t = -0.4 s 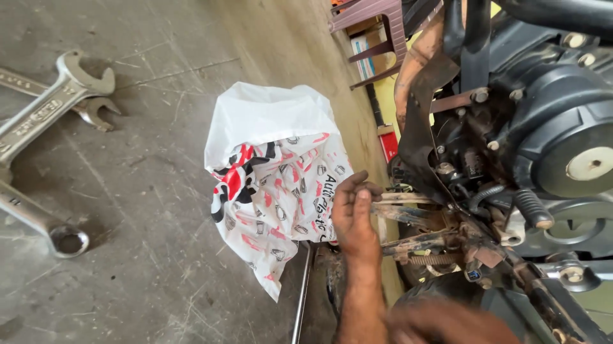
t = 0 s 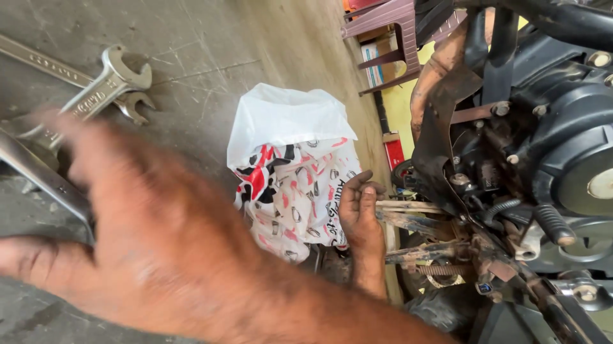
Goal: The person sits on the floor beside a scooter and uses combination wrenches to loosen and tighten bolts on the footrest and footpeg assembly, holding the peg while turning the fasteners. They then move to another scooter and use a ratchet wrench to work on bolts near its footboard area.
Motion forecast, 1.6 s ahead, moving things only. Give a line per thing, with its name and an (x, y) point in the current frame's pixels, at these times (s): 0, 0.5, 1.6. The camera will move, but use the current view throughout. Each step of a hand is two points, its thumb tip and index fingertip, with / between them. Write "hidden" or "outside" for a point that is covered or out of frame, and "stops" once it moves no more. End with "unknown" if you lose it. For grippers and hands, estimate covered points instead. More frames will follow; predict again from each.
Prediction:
left hand: (369, 189)/(369, 175) (368, 186)/(367, 173) (465, 255)/(466, 252)
right hand: (2, 265)/(70, 131) (117, 253)/(127, 193) outside/(427, 332)

